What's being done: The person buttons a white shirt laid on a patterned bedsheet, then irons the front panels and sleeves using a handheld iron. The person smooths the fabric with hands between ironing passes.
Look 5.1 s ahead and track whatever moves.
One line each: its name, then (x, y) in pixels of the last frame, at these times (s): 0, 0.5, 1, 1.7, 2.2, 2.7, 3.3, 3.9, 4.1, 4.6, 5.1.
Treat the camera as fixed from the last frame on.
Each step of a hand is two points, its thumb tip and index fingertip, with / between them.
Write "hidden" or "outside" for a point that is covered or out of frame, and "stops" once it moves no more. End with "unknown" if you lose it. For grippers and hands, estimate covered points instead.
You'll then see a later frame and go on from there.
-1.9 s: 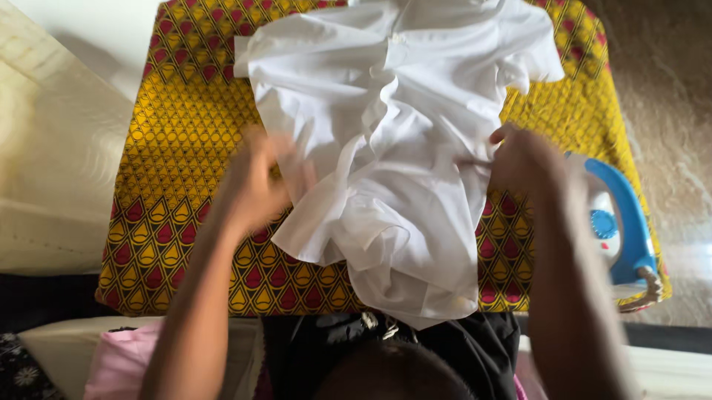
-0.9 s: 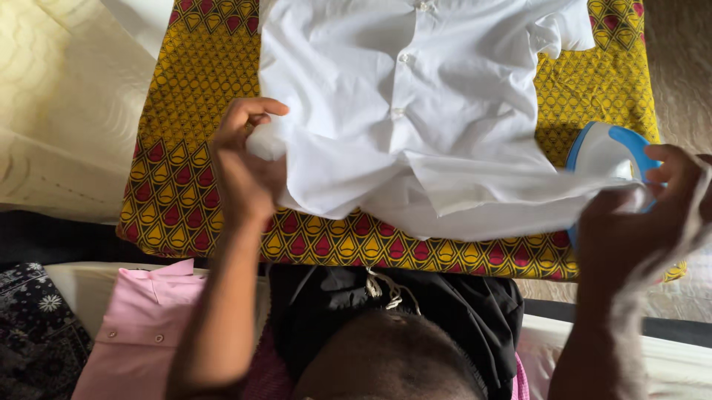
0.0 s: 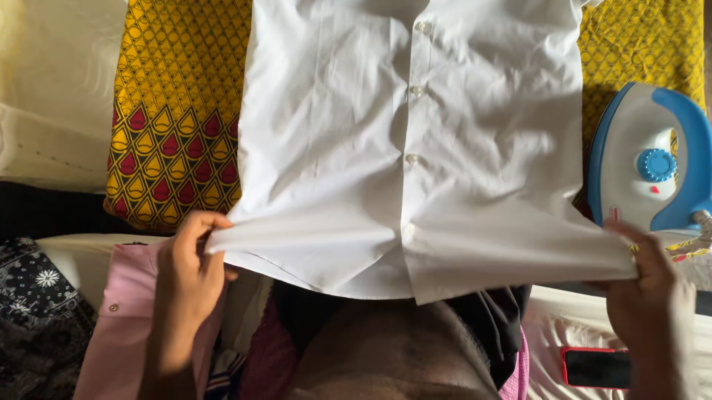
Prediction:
white short-sleeved button-up shirt: (414, 94) (415, 97) (416, 121) (416, 133) (417, 126) (422, 144) (422, 141) (419, 147) (417, 151) (424, 138) (414, 71)
left hand: (230, 246)/(233, 231) (361, 251)/(375, 212) (351, 279)/(352, 275) (369, 305)/(367, 295) (358, 278)/(382, 255) (347, 251)/(341, 247) (351, 293)/(343, 275) (381, 279)/(381, 271) (377, 275)/(376, 268) (383, 289)/(377, 279) outside
right hand: (615, 290)/(600, 257) (463, 235)/(497, 167) (443, 279)/(426, 269) (440, 277)/(434, 263) (406, 295)/(418, 281) (394, 262)/(375, 239) (426, 282)/(433, 264) (461, 277)/(458, 271) (469, 294)/(472, 288) (454, 311)/(458, 304) (515, 33)/(575, 20)

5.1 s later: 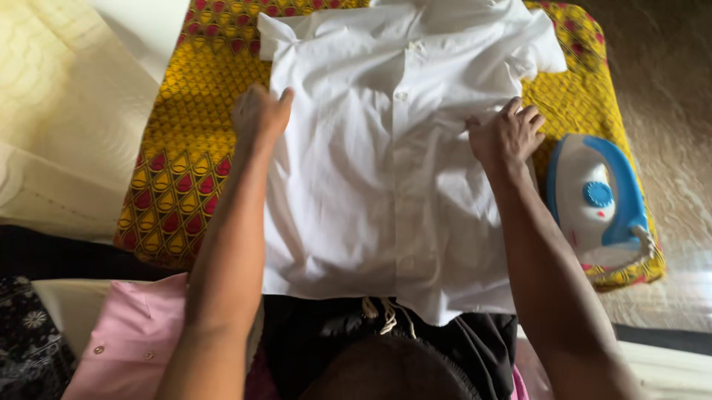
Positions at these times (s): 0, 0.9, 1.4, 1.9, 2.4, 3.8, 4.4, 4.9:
white short-sleeved button-up shirt: (395, 150) (394, 165) (397, 168) (399, 166) (401, 170) (408, 157) (398, 166) (400, 164)
left hand: (294, 96)/(269, 100) (294, 57)/(254, 28) outside outside outside outside outside outside
right hand: (473, 122)/(517, 111) (463, 19)/outside (481, 52)/(473, 54) outside (464, 0)/outside (283, 142)/(268, 97) (477, 17)/outside (513, 10)/(533, 4)

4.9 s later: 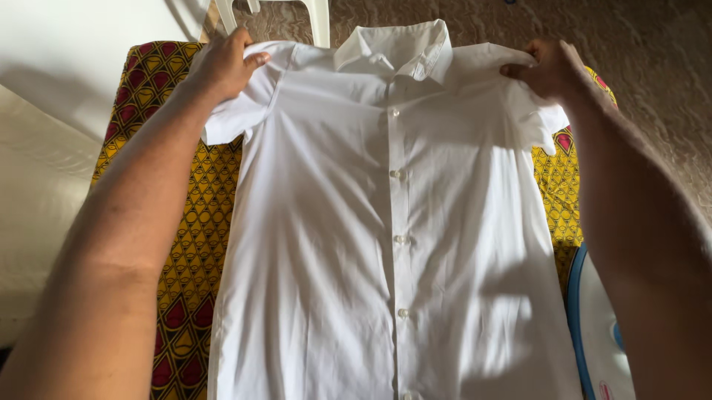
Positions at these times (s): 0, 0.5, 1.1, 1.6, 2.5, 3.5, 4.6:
blue and white iron: (603, 333) (603, 333) (603, 333) (603, 333) outside (527, 244) outside

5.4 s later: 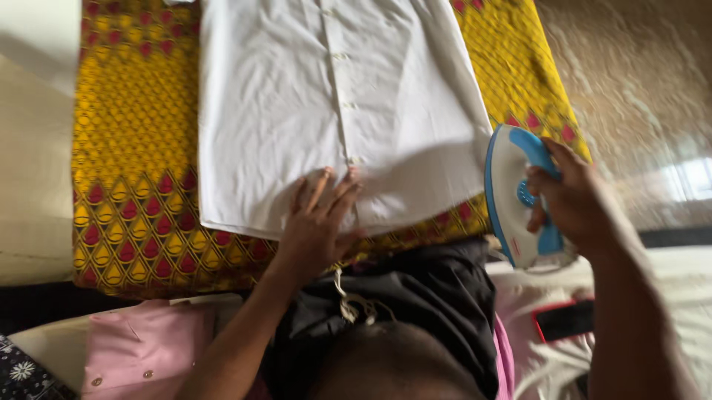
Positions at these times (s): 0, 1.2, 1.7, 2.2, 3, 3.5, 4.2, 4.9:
blue and white iron: (527, 198) (400, 101) (415, 113) (409, 137) (406, 200) (243, 185) (243, 159) (227, 100)
left hand: (363, 230)/(356, 182) (363, 227)/(350, 180) (366, 228)/(353, 187) (361, 231)/(350, 184) (285, 246)/(279, 216) (179, 235)/(174, 214) (173, 243)/(169, 220) (168, 243)/(165, 222)
right hand: (520, 172)/(524, 141) (386, 100)/(408, 75) (396, 89)/(414, 87) (399, 113)/(408, 105) (393, 181)/(392, 151) (209, 167)/(207, 150) (220, 141)/(221, 116) (190, 71)/(201, 66)

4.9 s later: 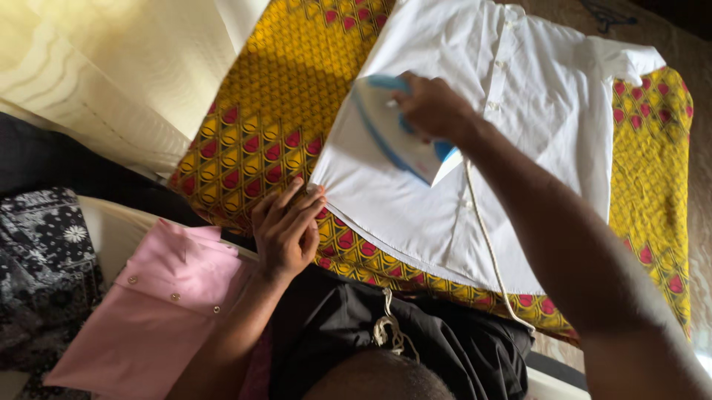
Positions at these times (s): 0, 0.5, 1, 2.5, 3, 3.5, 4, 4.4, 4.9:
blue and white iron: (403, 128) (398, 129) (452, 133) (408, 88) (367, 173) (446, 158) (434, 297) (595, 311) (543, 285)
left hand: (312, 215)/(322, 197) (312, 214)/(323, 196) (312, 217)/(324, 200) (312, 215)/(321, 197) (312, 211)/(322, 196) (323, 203)/(328, 188) (393, 205)/(400, 169) (403, 220)/(418, 184) (475, 277)/(491, 251)
right hand: (400, 96)/(402, 95) (402, 105)/(401, 91) (450, 124)/(450, 114) (404, 39)/(409, 67) (374, 171)/(377, 157) (444, 143)/(454, 110) (428, 306)/(433, 287) (621, 313)/(623, 251) (560, 264)/(572, 227)

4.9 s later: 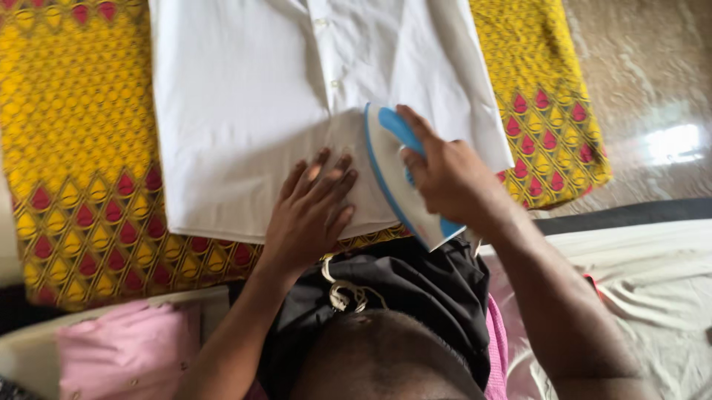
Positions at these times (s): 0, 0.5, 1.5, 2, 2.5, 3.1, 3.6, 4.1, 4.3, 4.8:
blue and white iron: (409, 178) (438, 113) (422, 118) (364, 24) (435, 5) (470, 144) (452, 146) (448, 4) outside (478, 68)
left hand: (350, 206)/(351, 172) (350, 210)/(352, 174) (349, 104)/(328, 48) (355, 110)/(330, 51) (357, 112)/(331, 52) (361, 107)/(337, 48) (358, 96)/(338, 46) stops
right hand: (411, 150)/(411, 103) (435, 91)/(431, 51) (417, 93)/(406, 48) outside outside (462, 128)/(462, 85) (444, 122)/(445, 78) outside outside (475, 33)/(475, 9)

